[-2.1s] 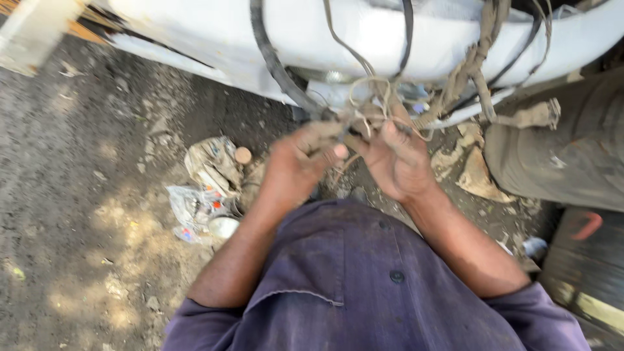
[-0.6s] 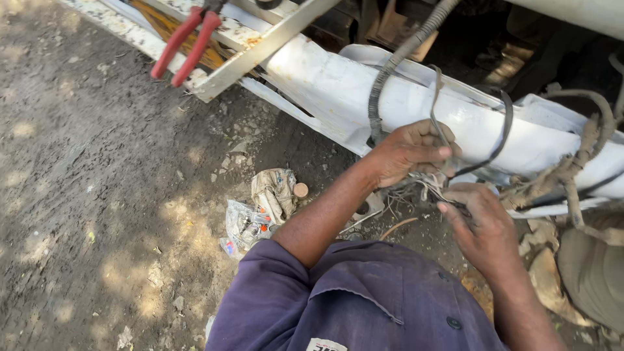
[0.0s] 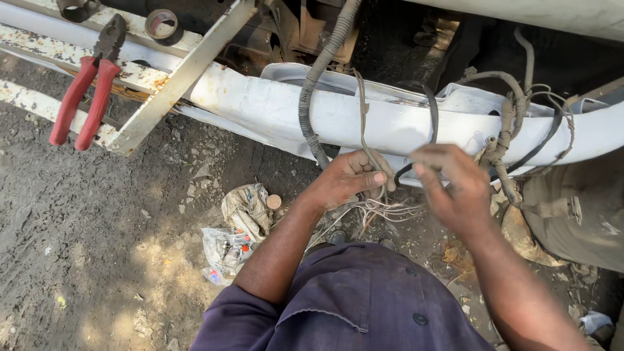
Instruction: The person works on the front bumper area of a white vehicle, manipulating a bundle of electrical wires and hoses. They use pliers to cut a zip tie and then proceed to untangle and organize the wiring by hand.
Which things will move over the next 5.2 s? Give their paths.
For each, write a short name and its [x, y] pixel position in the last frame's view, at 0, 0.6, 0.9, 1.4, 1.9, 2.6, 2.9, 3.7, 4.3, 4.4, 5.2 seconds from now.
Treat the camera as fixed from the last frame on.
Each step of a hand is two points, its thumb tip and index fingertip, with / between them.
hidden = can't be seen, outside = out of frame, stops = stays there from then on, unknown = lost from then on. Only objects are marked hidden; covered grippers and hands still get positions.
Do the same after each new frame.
tangled bundle of thin beige wires: [380, 205] [394, 188] [398, 183] [389, 187] [391, 192] [397, 186] [398, 186] [394, 191] [419, 192] [417, 194] [437, 224]
left hand: [387, 178]/[390, 178] [381, 162]/[389, 160] [380, 150]/[389, 152] [379, 152]/[386, 152] [379, 161]/[386, 155] [381, 162]/[387, 160] [380, 161]/[387, 158] [378, 173]/[387, 143] [393, 198]/[383, 175] [393, 209]/[377, 192] [432, 236]/[411, 199]
right hand: [413, 163]/[412, 155] [350, 72]/[344, 73] [355, 44]/[355, 52] [354, 38]/[354, 43] [352, 80]/[345, 76] [366, 54]/[361, 48] [369, 58]/[364, 53] [397, 147]/[392, 130] [437, 176]/[427, 172] [441, 180]/[429, 177] [463, 229]/[455, 227]

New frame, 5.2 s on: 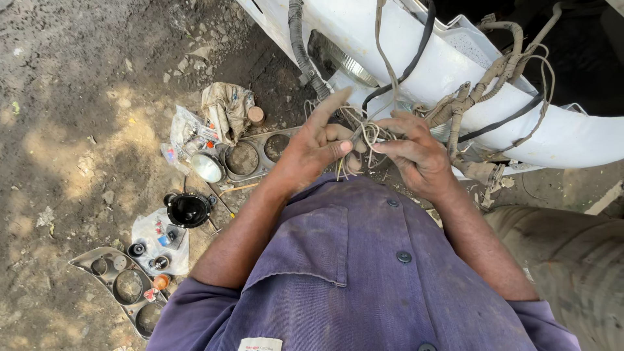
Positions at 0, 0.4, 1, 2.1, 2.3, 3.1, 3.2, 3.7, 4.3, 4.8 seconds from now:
tangled bundle of thin beige wires: [363, 135] [365, 134] [325, 87] [347, 107] [340, 113] [332, 112] [330, 111] [335, 115] [340, 122] [346, 124]
left hand: [351, 143]/[353, 103] [351, 140]/[359, 126] [302, 93]/[314, 73] [326, 115]/[330, 120] [319, 111]/[325, 121] [310, 108]/[313, 114] [308, 107]/[311, 113] [314, 117]/[321, 128] [309, 138]/[318, 118] [318, 145]/[324, 120]
right hand: [382, 148]/[376, 144] [381, 112]/[384, 114] [367, 85]/[388, 31] [326, 129]/[339, 112] [328, 129]/[342, 111] [341, 122]/[343, 120] [343, 124]/[350, 122] [315, 125]/[316, 118] [327, 146]/[323, 157] [315, 154]/[316, 171]

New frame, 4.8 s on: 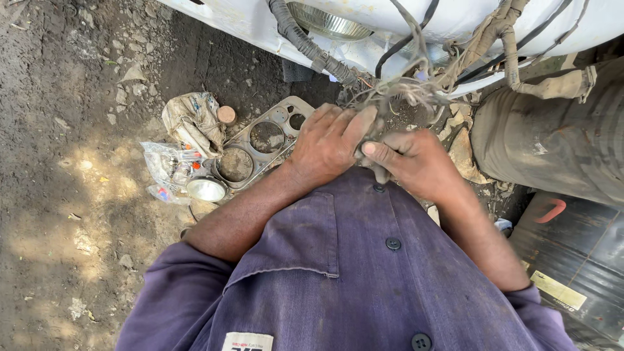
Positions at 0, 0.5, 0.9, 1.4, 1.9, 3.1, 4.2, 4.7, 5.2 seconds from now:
tangled bundle of thin beige wires: [390, 101] [386, 92] [398, 103] [388, 103] [394, 96] [395, 94] [389, 98] [375, 106] [369, 109]
left hand: [366, 136]/[369, 109] [364, 110]/[366, 99] [331, 78]/[335, 85] [331, 139]/[339, 138] [373, 131]/[376, 104] [373, 127]/[357, 123] [361, 132]/[378, 108] [357, 127]/[352, 124] [361, 195]/[343, 181]
right hand: [369, 147]/[372, 162] [373, 117]/[365, 89] [401, 131]/[389, 102] [385, 129]/[383, 100] [396, 118]/[399, 97] [380, 100]/[370, 96] [368, 127]/[365, 126] [372, 128]/[365, 106] [375, 111]/[371, 104]

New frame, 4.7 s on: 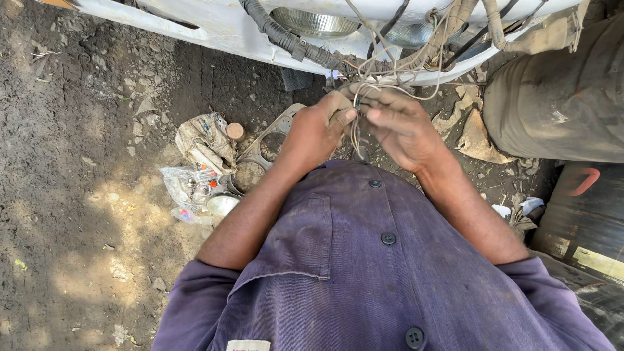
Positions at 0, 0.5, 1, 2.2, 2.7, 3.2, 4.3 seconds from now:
tangled bundle of thin beige wires: [369, 93] [363, 96] [381, 101] [377, 97] [380, 99] [377, 103] [379, 120]
left hand: [353, 116]/[349, 114] [366, 180]/[348, 170] [342, 161]/[328, 155] [349, 119]/[349, 116] [353, 134]/[364, 116] [341, 138]/[341, 125] [378, 169]/[376, 159]
right hand: [368, 113]/[359, 94] [369, 97]/[365, 92] [402, 128]/[396, 123] [431, 148]/[423, 144] [442, 148]/[431, 141] [438, 152]/[428, 143] [436, 131]/[435, 116]

